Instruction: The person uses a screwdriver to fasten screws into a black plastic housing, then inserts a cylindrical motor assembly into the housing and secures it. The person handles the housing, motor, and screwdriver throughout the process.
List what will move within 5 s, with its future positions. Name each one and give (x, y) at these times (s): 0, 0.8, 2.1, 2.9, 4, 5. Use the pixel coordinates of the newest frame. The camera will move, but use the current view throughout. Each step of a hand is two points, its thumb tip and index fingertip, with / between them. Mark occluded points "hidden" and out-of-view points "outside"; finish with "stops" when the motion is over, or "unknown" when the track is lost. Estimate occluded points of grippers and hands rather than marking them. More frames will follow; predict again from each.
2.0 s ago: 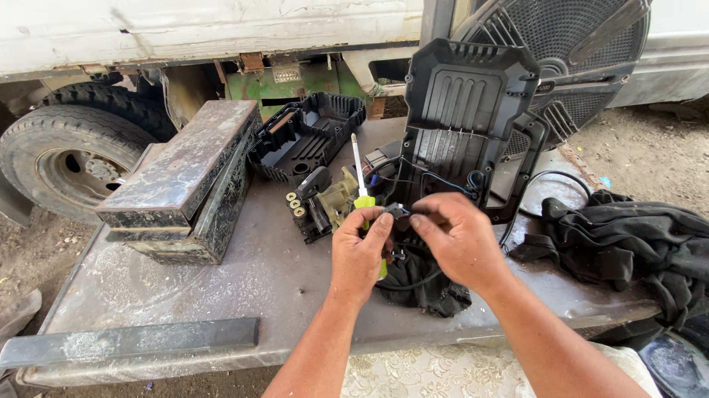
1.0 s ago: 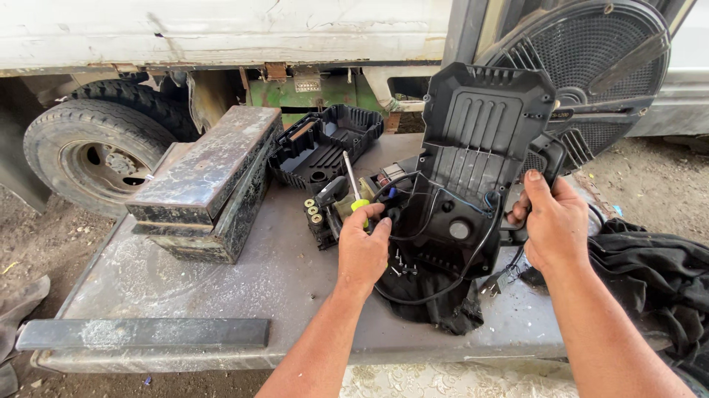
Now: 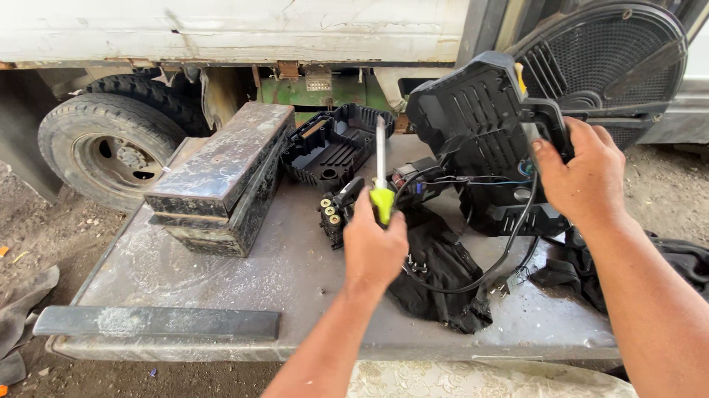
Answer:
green and black screwdriver: (382, 197) (326, 183) (344, 201) (351, 199) (381, 258) (389, 246)
black plastic housing half with handle: (487, 144) (478, 135) (437, 132) (440, 137) stops
cylindrical motor and pump assembly: (371, 202) (378, 201) (369, 171) (369, 173) (364, 186) (370, 183)
left hand: (399, 212)/(367, 189) (353, 195)/(335, 194) (363, 196)/(343, 210) (367, 219)/(364, 202) (385, 276)/(376, 255) (390, 275)/(380, 254)
right hand: (541, 146)/(561, 126) (497, 188)/(505, 165) (464, 131)/(482, 109) (403, 181)/(388, 186) (405, 185)/(385, 190) (406, 183)/(387, 180)

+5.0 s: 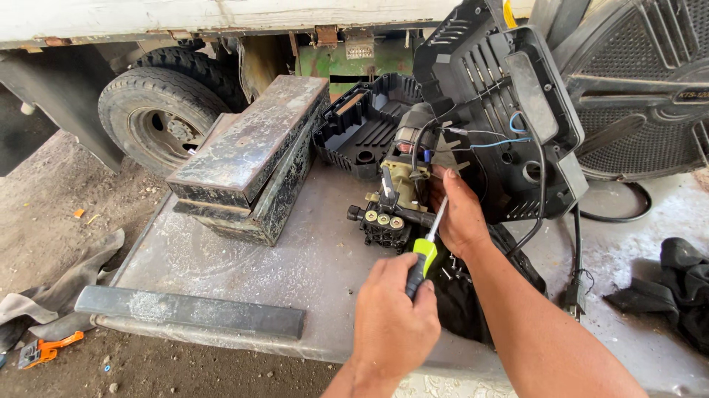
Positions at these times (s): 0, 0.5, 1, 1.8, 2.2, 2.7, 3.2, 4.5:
green and black screwdriver: (425, 249) (411, 220) (409, 225) (410, 224) (412, 216) (405, 213) (410, 211) (353, 156)
left hand: (425, 283)/(414, 257) (411, 250)/(405, 229) (414, 268)/(405, 244) (417, 269)/(407, 246) (417, 258)/(410, 240) (402, 256)/(398, 216) (406, 257)/(401, 216) (363, 175)/(362, 165)
right hand: (450, 170)/(428, 165) (450, 170)/(430, 162) (433, 178)/(428, 163) (426, 181)/(425, 162) (425, 177)/(424, 157) (434, 165)/(426, 152) (435, 163)/(431, 162) (413, 141)/(426, 155)

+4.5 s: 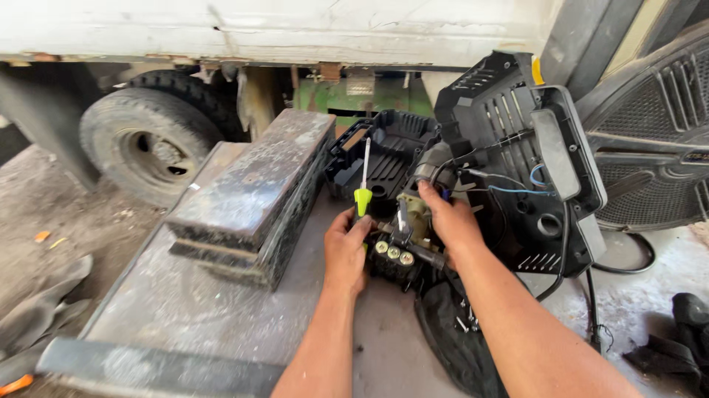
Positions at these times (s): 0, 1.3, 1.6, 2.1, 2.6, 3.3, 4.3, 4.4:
green and black screwdriver: (362, 197) (392, 211) (390, 208) (388, 205) (400, 224) (408, 228) hidden hidden
black plastic housing half with handle: (518, 166) (518, 166) (518, 166) (518, 166) (518, 166) (518, 166) (532, 161) (534, 158)
cylindrical motor and pump assembly: (419, 210) (450, 236) (451, 236) (456, 237) (444, 214) (468, 186) (435, 167) (441, 164)
left hand: (373, 217)/(371, 206) (372, 225)/(373, 218) (367, 222)/(371, 216) (379, 224)/(372, 213) (394, 234)/(385, 220) (402, 233)/(390, 219) (464, 168)/(415, 137) (472, 173)/(426, 143)
right hand: (425, 185)/(434, 197) (479, 211)/(452, 209) (479, 210)/(455, 209) (482, 218)/(462, 213) (471, 212)/(449, 199) (487, 195)/(478, 155) (497, 221)/(507, 132) (487, 212)/(499, 128)

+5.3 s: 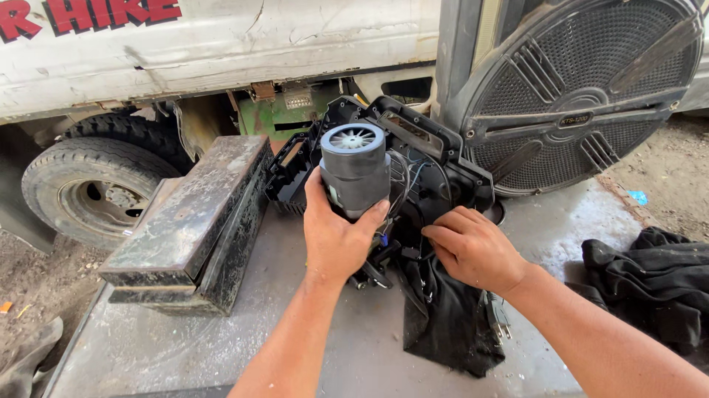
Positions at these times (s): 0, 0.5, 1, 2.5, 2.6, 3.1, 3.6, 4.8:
cylindrical motor and pump assembly: (358, 188) (347, 201) (342, 199) (347, 197) (343, 200) (346, 199) (342, 192) (327, 200)
left hand: (383, 205)/(329, 165) (375, 226)/(335, 189) (373, 225)/(317, 182) (386, 222)/(337, 191) (385, 222)/(339, 192) (383, 225)/(337, 194) (370, 226)/(330, 193) (353, 235)/(331, 184)
right hand: (437, 247)/(425, 230) (407, 245)/(404, 227) (334, 219)/(374, 117) (318, 187)/(338, 125) (319, 186)/(339, 129) (313, 184)/(339, 124) (309, 201)/(354, 129) (329, 204)/(350, 131)

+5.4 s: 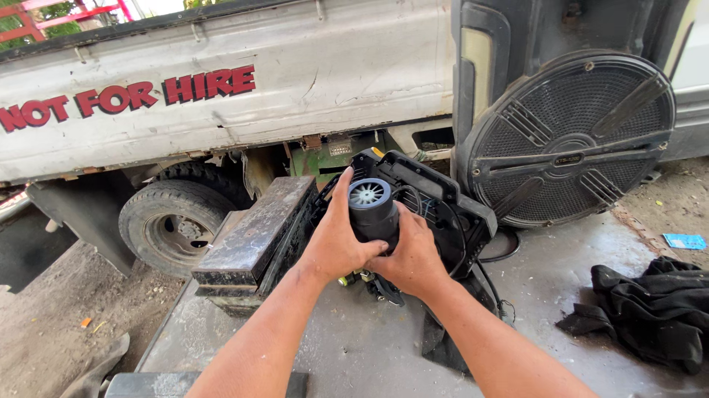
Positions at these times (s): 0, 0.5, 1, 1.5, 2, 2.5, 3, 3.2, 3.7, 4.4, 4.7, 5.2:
green and black screwdriver: (346, 279) (346, 279) (346, 279) (346, 279) (346, 279) (346, 279) (346, 279) (346, 279) (346, 279) (344, 285) (331, 270) (306, 257)
cylindrical motor and pump assembly: (372, 221) (381, 230) (378, 229) (374, 230) (378, 228) (377, 233) stops
left hand: (384, 246)/(345, 165) (376, 252)/(393, 181) (377, 238)/(384, 200) (387, 222)/(366, 171) (397, 202)/(366, 179) (400, 209)/(378, 180) (397, 213)/(380, 178) (401, 210)/(375, 177) (347, 237)/(345, 236) (360, 268)/(355, 275) (340, 265)/(343, 265) (318, 277)/(319, 253)
right hand: (364, 260)/(391, 202) (358, 255)/(410, 210) (353, 251)/(418, 205) (357, 258)/(411, 201) (356, 253)/(410, 198) (357, 256)/(391, 202) (360, 256)/(391, 206) (358, 258)/(386, 209) (363, 258)/(386, 215) (366, 256)/(389, 215) (364, 257)/(388, 216) (369, 264)/(395, 206)

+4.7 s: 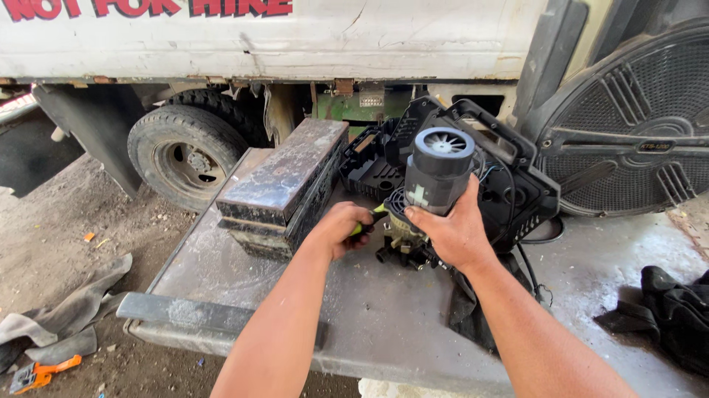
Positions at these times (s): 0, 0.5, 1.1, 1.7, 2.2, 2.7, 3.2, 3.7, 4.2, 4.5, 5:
green and black screwdriver: (370, 219) (372, 195) (382, 219) (361, 235) (365, 228) (360, 228) (373, 224) (381, 245) (329, 214) (372, 142) (377, 175)
cylindrical motor and pump assembly: (432, 188) (437, 189) (433, 187) (436, 182) (439, 183) (434, 182) (444, 180) (438, 186) (435, 191) (434, 190) (418, 194)
left hand: (372, 218)/(373, 218) (365, 223)/(365, 198) (377, 235)/(372, 206) (348, 255)/(350, 227) (353, 244)/(356, 215) (348, 248)/(350, 220) (368, 254)/(367, 223) (377, 276)/(373, 240) (329, 244)/(328, 202) (381, 172)/(374, 155) (384, 198)/(373, 177)
right hand: (409, 212)/(443, 172) (419, 219)/(454, 162) (429, 206)/(448, 130) (435, 193)/(461, 128) (440, 193)/(467, 129) (429, 194)/(457, 128) (436, 194)/(464, 128) (436, 168)/(447, 135) (431, 167)/(449, 134) (418, 167)/(439, 119) (407, 160)/(440, 112)

